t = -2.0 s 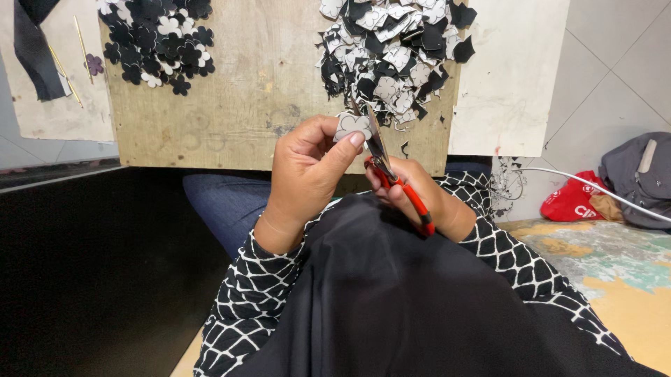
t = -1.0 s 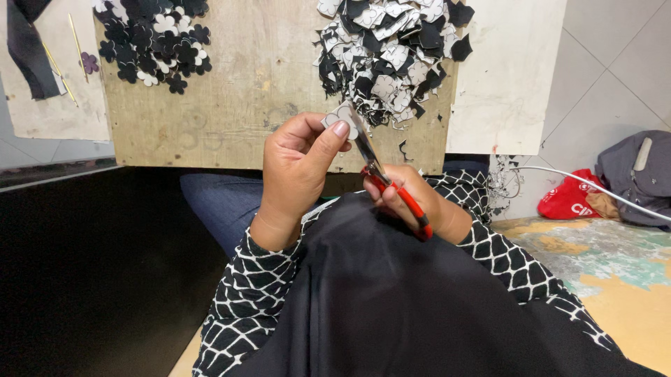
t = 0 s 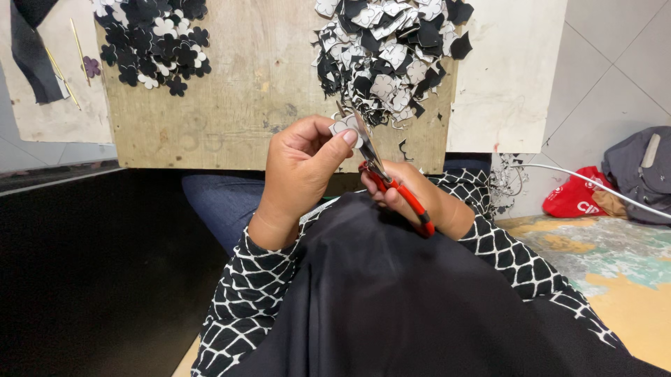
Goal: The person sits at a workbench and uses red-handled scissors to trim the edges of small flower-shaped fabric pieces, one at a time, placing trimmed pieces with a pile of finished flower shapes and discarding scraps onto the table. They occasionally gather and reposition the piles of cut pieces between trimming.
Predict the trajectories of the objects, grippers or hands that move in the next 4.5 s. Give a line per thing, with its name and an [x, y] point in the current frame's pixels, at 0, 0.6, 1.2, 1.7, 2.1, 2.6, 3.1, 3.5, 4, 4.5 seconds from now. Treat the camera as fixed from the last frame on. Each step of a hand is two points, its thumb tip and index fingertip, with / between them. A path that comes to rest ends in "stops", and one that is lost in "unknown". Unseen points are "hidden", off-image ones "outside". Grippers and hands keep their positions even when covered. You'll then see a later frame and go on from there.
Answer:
white flower-shaped fabric piece: [347, 131] [361, 134] [362, 140] [365, 139] [358, 136] [350, 135] [341, 131] [331, 123] [330, 117] [346, 122]
left hand: [348, 136]/[348, 138] [354, 140]/[350, 133] [361, 144]/[359, 138] [366, 146]/[362, 146] [352, 139]/[352, 139] [346, 137]/[342, 139] [335, 129]/[333, 131] [326, 126]/[324, 123] [332, 122]/[337, 105] [344, 132]/[338, 123]
right hand: [387, 194]/[376, 192] [400, 195]/[368, 189] [399, 195]/[372, 188] [393, 190]/[377, 186] [389, 188]/[379, 188] [388, 187]/[379, 191] [382, 187]/[379, 195] [376, 182]/[381, 193] [377, 182]/[362, 180] [378, 192]/[364, 182]

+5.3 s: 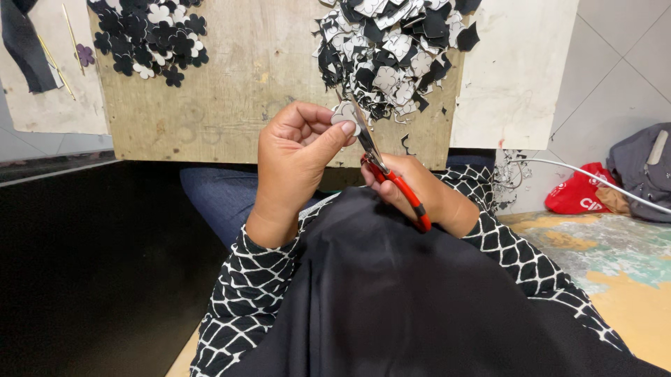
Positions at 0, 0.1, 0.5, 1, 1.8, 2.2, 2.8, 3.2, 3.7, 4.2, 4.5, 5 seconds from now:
white flower-shaped fabric piece: [346, 117] [345, 116] [343, 118] [341, 119] [347, 125] [358, 123] [361, 124] [365, 129] [371, 135] [371, 129] [368, 128] [360, 125]
left hand: [344, 125]/[335, 121] [344, 125]/[335, 121] [340, 124]/[336, 118] [335, 123]/[328, 117] [339, 127]/[334, 123] [347, 130]/[341, 128] [353, 131]/[346, 127] [357, 133]/[355, 130] [365, 143]/[364, 142] [366, 138]/[365, 142] [362, 136]/[359, 137] [352, 132]/[348, 132]
right hand: [378, 188]/[373, 183] [382, 186]/[376, 184] [384, 187]/[382, 188] [386, 185]/[383, 190] [390, 191]/[379, 190] [393, 192]/[373, 187] [396, 191]/[369, 182] [402, 192]/[373, 183] [405, 194]/[372, 185] [398, 187]/[376, 180] stops

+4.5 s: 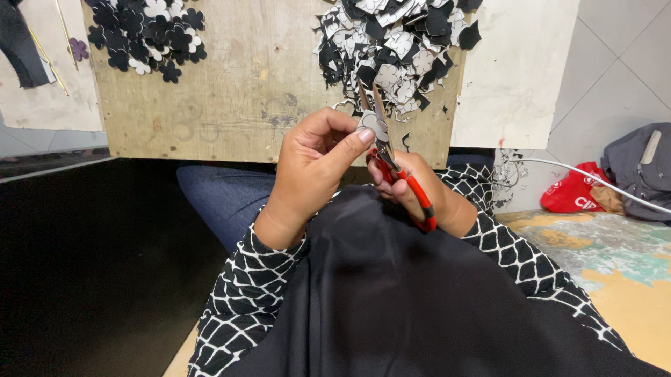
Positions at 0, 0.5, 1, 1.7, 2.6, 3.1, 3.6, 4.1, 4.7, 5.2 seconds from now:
white flower-shaped fabric piece: [372, 127] [364, 124] [351, 124] [340, 127] [339, 112] [335, 117] [332, 111] [338, 118] stops
left hand: [366, 135]/[363, 136] [356, 131]/[352, 131] [343, 125]/[341, 125] [336, 122]/[337, 120] [341, 119]/[343, 115] [340, 124]/[340, 121] [331, 118]/[331, 116] [338, 127]/[336, 123] [342, 132]/[341, 124] [346, 134]/[344, 132]
right hand: [401, 188]/[380, 182] [399, 187]/[383, 184] [389, 184]/[386, 188] [383, 186]/[382, 187] [386, 177]/[382, 185] [385, 181]/[383, 188] stops

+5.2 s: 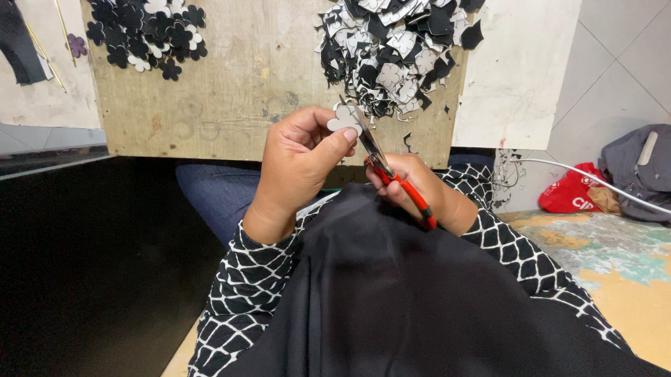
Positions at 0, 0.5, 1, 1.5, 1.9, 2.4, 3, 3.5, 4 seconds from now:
white flower-shaped fabric piece: [345, 120] [341, 117] [341, 122] [343, 120] [349, 127] [362, 132] [373, 132] [373, 134] [368, 135]
left hand: [349, 133]/[347, 131] [342, 128]/[342, 126] [342, 130]/[342, 132] [339, 128]/[335, 128] [345, 133]/[341, 129] [357, 140]/[357, 137] [365, 146]/[363, 142] [362, 136]/[358, 129] [357, 139]/[352, 131]
right hand: [389, 186]/[383, 187] [387, 185]/[384, 190] [387, 189]/[383, 191] [389, 186]/[383, 194] [391, 191]/[381, 190] [401, 195]/[375, 189] [406, 189]/[376, 181] [403, 191]/[362, 171] [399, 189]/[377, 185]

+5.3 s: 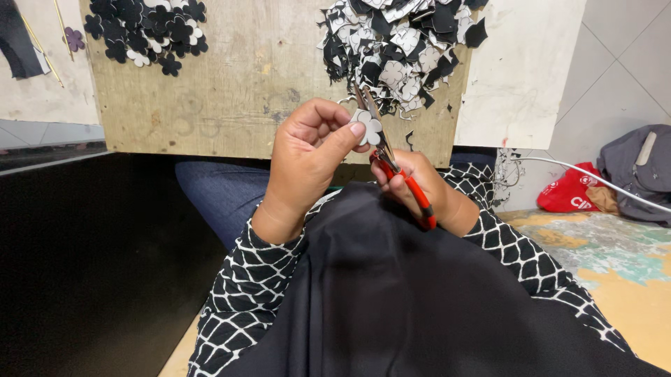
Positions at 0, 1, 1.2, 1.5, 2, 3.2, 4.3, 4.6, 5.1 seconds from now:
white flower-shaped fabric piece: [365, 127] [346, 111] [336, 105] [342, 106] [352, 109] [365, 115] [359, 120] [351, 117] [353, 110]
left hand: [356, 127]/[352, 123] [341, 116]/[334, 106] [338, 112]/[337, 99] [335, 108]/[341, 96] [347, 118]/[342, 102] [365, 125]/[352, 122] [355, 124]/[346, 122] [351, 123]/[342, 117] [357, 122]/[357, 115]
right hand: [396, 180]/[385, 184] [383, 174]/[381, 181] [383, 170]/[376, 176] [380, 174]/[364, 161] [389, 180]/[359, 157] [399, 181]/[361, 163] [402, 187]/[378, 179] [393, 184]/[382, 181] [396, 180]/[384, 181]

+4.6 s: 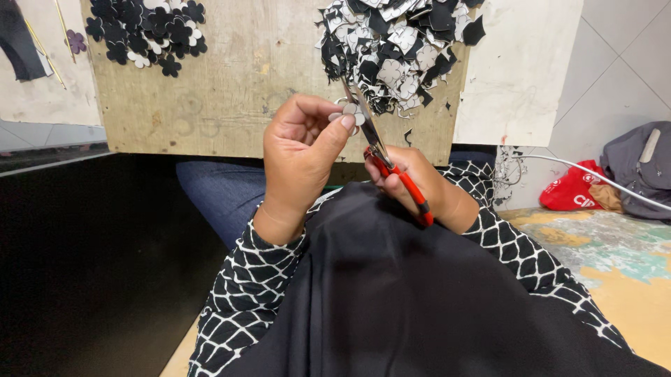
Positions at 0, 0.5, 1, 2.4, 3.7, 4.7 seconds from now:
white flower-shaped fabric piece: [347, 115] [349, 108] [343, 108] [349, 101] [347, 100] [348, 110]
left hand: [347, 122]/[338, 115] [353, 121]/[353, 113] [347, 119]/[349, 115] [349, 117]/[351, 113] [343, 111]/[346, 114] [348, 118]/[347, 122]

